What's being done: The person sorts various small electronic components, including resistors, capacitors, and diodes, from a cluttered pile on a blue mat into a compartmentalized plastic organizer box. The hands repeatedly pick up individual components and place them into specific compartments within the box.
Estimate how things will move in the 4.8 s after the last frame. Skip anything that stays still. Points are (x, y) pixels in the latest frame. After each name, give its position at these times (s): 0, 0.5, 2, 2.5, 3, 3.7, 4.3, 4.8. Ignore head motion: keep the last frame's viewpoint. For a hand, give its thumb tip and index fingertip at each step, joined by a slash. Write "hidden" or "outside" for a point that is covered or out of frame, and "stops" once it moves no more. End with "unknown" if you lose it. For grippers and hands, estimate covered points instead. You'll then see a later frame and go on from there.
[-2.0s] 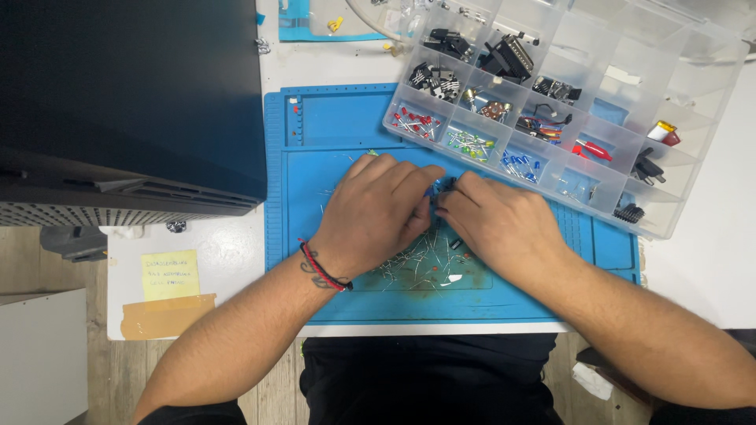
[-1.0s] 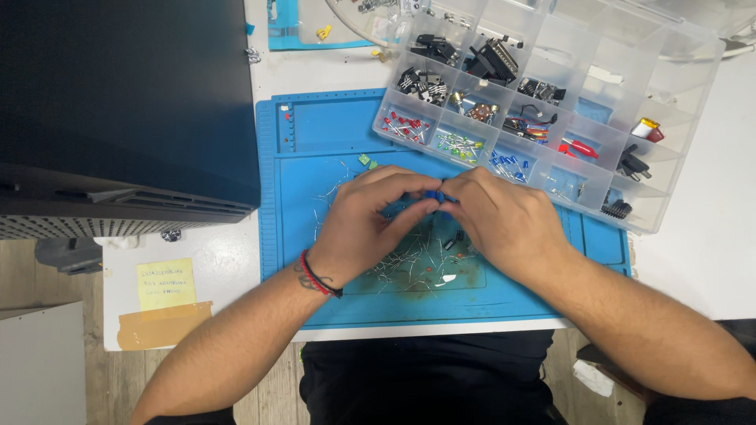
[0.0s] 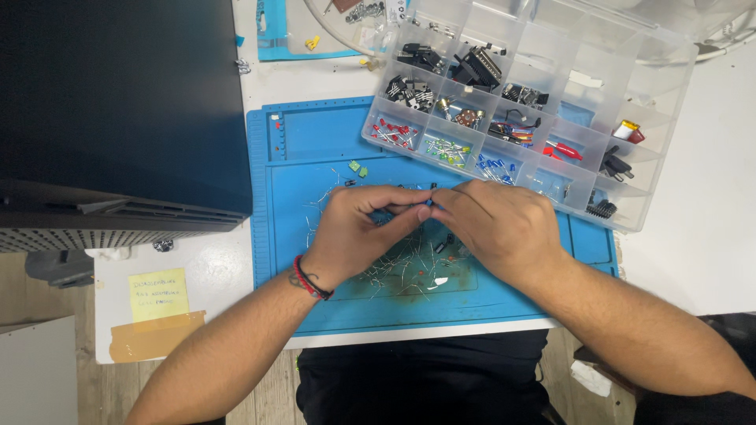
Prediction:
small blue trimmer potentiometer: (429, 203) (427, 203) (527, 122) hidden hidden hidden hidden hidden
small blue trimmer potentiometer: hidden hidden (382, 164) (395, 173) (396, 176) (407, 192) (423, 198) (421, 194)
left hand: (425, 212)/(434, 195) (424, 217)/(426, 193) (393, 173)/(395, 154) (400, 184)/(406, 165) (400, 186)/(408, 165) (413, 198)/(413, 152) (414, 203)/(414, 161) (414, 200)/(413, 179)
right hand: (439, 203)/(441, 197) (436, 208)/(438, 197) (525, 124)/(533, 113) unknown

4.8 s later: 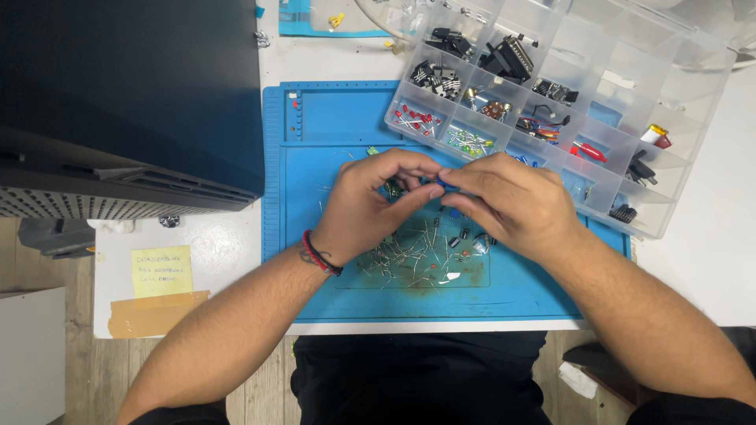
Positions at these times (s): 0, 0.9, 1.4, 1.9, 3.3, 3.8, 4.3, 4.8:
small blue trimmer potentiometer: (446, 185) (472, 182) (469, 179) (480, 164) hidden hidden hidden hidden
small blue trimmer potentiometer: hidden (442, 206) (443, 207) (444, 207) (415, 157) (418, 162) stops
left hand: (438, 191)/(440, 169) (435, 212)/(441, 203) (436, 214)/(441, 207) (444, 211)/(441, 205) (422, 166)/(428, 150) (424, 169)/(431, 153) stops
right hand: (447, 186)/(441, 174) (461, 181)/(464, 170) (470, 168)/(465, 164) (481, 161)/(475, 151) (433, 207)/(434, 210) stops

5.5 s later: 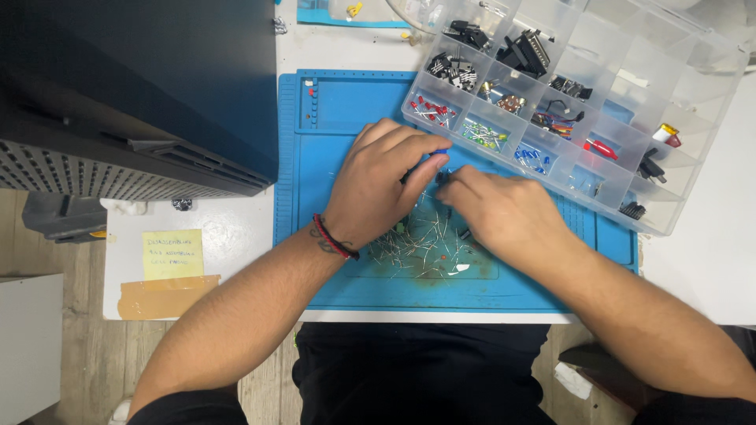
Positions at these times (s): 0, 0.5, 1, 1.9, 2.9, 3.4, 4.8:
small blue trimmer potentiometer: (439, 152) (454, 168) (452, 171) (447, 164) (456, 170) (459, 172) (474, 173)
small blue and white component: (443, 178) (471, 167) (465, 173) hidden hidden hidden hidden
left hand: (442, 158)/(452, 144) (453, 175)/(461, 160) (454, 180)/(463, 162) (444, 173)/(456, 155) (450, 173)/(460, 134) (452, 177)/(459, 142) (452, 179)/(465, 172)
right hand: (453, 196)/(456, 201) (478, 168)/(475, 158) (467, 172)/(465, 168) outside (458, 172)/(457, 157) (464, 172)/(459, 168) (478, 169)/(473, 167)

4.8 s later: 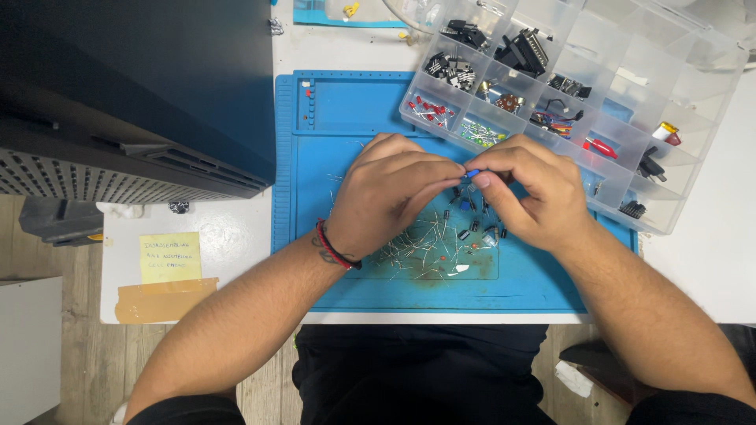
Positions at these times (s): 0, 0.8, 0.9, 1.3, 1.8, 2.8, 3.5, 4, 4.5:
left hand: (450, 180)/(462, 172) (452, 178)/(466, 171) (452, 177)/(467, 170) (452, 180)/(470, 170) (454, 185)/(472, 174) (458, 187)/(471, 172) (459, 188)/(475, 174) (459, 187)/(466, 171) (459, 199)/(471, 178)
right hand: (475, 169)/(470, 167) (479, 175)/(468, 176) (480, 175)/(467, 177) (479, 176)/(467, 180) (476, 179)/(465, 180) (477, 177)/(466, 184) (475, 180)/(464, 191) (463, 191)/(468, 167) (469, 177)/(468, 168)

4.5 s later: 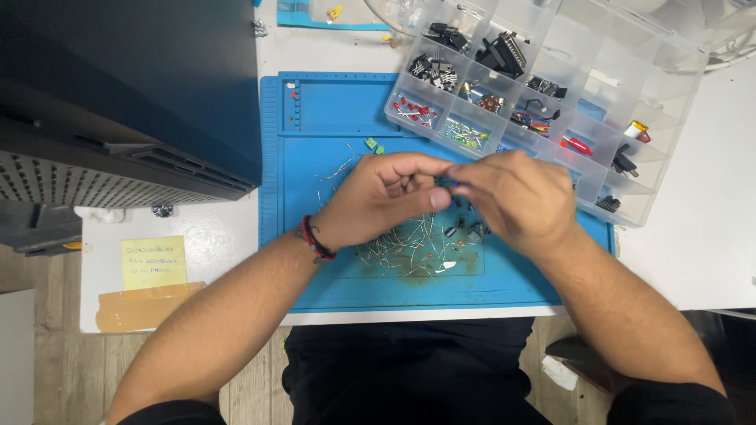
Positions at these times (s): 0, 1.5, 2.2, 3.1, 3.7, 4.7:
left hand: (445, 197)/(456, 177) (407, 147)/(422, 170) (416, 157)/(425, 152) (378, 208)/(385, 204) (384, 195)/(380, 200) (391, 208)/(384, 206)
right hand: (454, 175)/(453, 167) outside (538, 147)/(524, 180) (450, 199)/(454, 223) (418, 206)/(422, 200) (416, 231)/(435, 227)

